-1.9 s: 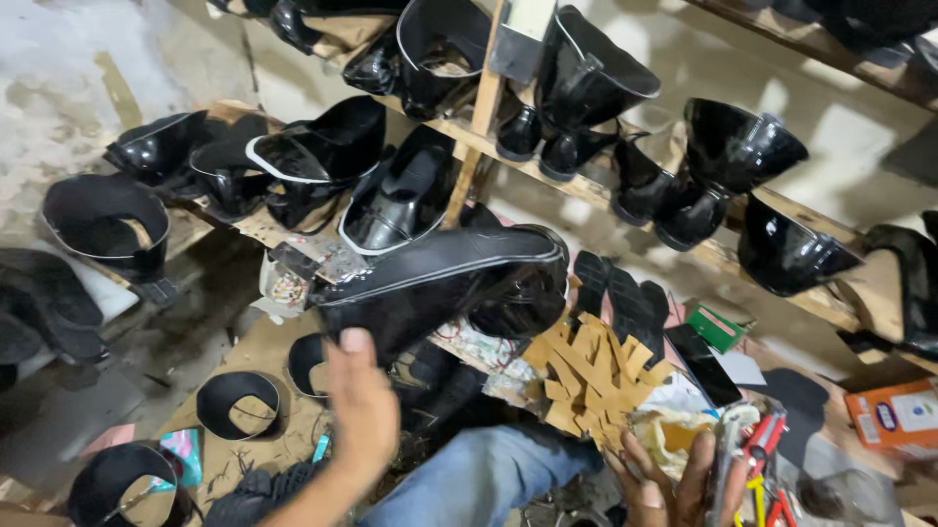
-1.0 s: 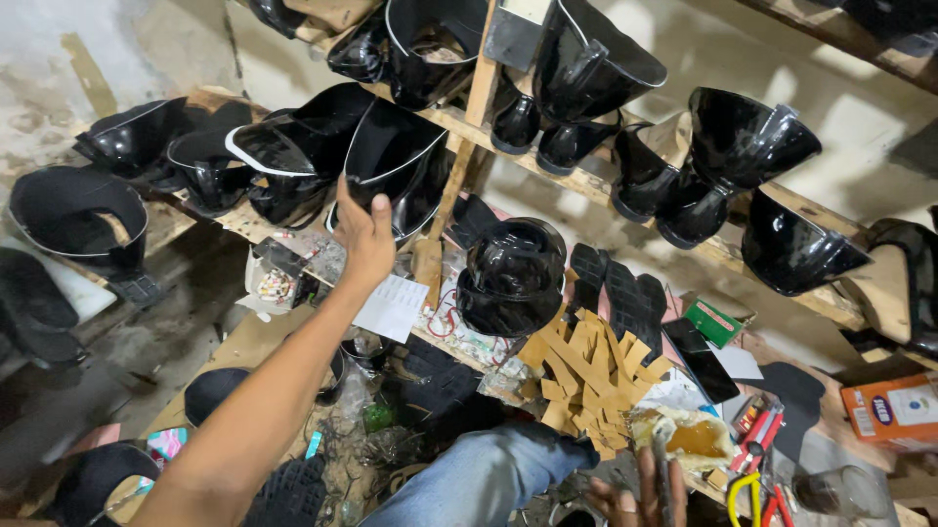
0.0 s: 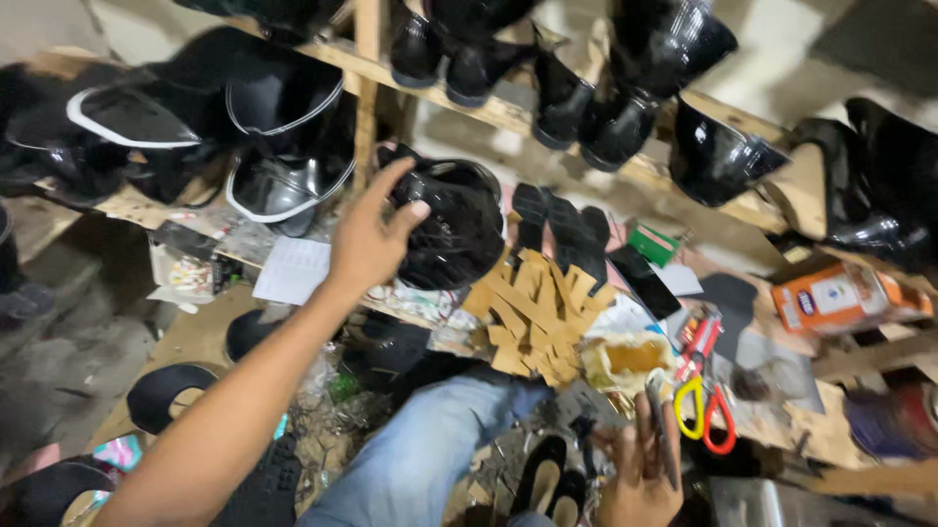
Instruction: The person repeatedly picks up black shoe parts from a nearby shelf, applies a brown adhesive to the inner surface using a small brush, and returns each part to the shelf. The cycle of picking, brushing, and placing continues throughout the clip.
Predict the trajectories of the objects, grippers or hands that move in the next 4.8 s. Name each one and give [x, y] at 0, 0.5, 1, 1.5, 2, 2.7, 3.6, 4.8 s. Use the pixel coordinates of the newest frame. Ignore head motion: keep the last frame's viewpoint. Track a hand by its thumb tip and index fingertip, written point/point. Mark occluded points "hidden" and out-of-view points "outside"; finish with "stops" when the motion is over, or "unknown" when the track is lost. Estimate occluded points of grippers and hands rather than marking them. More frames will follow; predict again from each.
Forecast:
glossy black shoe upper with white trim: [447, 205] [454, 177] [399, 231] [429, 367] [591, 392] [583, 398] [521, 420] [548, 389]
small glue brush: [661, 427] [670, 415] [684, 356] [717, 381] [751, 447] [729, 455] [711, 376] [724, 428]
left hand: [424, 208]/[406, 162] [421, 216]/[400, 181] [362, 299]/[363, 291] [502, 373]/[507, 323] [606, 409]/[617, 356] [594, 413]/[612, 359] [587, 378]/[580, 348] [609, 360]/[596, 347]
right hand: [632, 433]/[669, 405] [642, 420]/[674, 392] [668, 361]/[682, 368] [697, 379]/[697, 389] [711, 438]/[721, 419] [714, 455]/[723, 424] [689, 381]/[697, 385] [696, 426]/[699, 404]

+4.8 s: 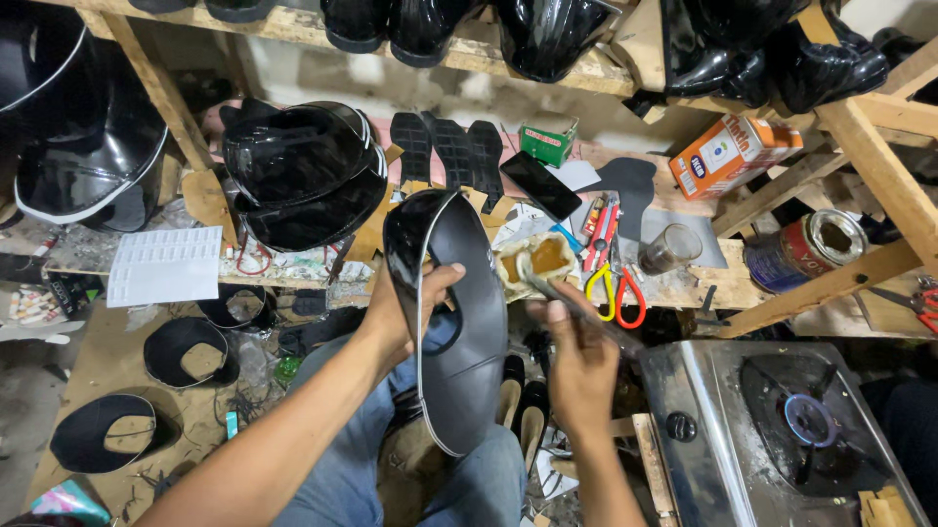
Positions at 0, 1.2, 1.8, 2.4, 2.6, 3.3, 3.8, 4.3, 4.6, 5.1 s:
glossy black shoe upper with white trim: [447, 315] [431, 303] [412, 283] [392, 276] [414, 278] [392, 276] [369, 280] [364, 290] [389, 291] [406, 309]
small glue brush: [572, 305] [594, 296] [561, 289] [583, 252] [582, 265] [574, 289] [544, 300] [544, 292] [550, 246] [574, 252]
left hand: [460, 269]/[448, 260] [443, 270]/[442, 233] [458, 282]/[457, 284] [442, 297]/[453, 291] [460, 297]/[469, 299] [447, 285]/[463, 290] [433, 263]/[450, 280] [417, 250]/[436, 261] [432, 267]/[439, 271] [442, 298]/[447, 284]
right hand: [544, 310]/[549, 287] [557, 302]/[551, 291] [530, 297]/[546, 271] [557, 261]/[562, 271] [552, 277]/[547, 271] [551, 296]/[546, 284] [538, 305]/[542, 293] [540, 299]/[534, 305] [544, 259]/[551, 265] [558, 267]/[557, 258]

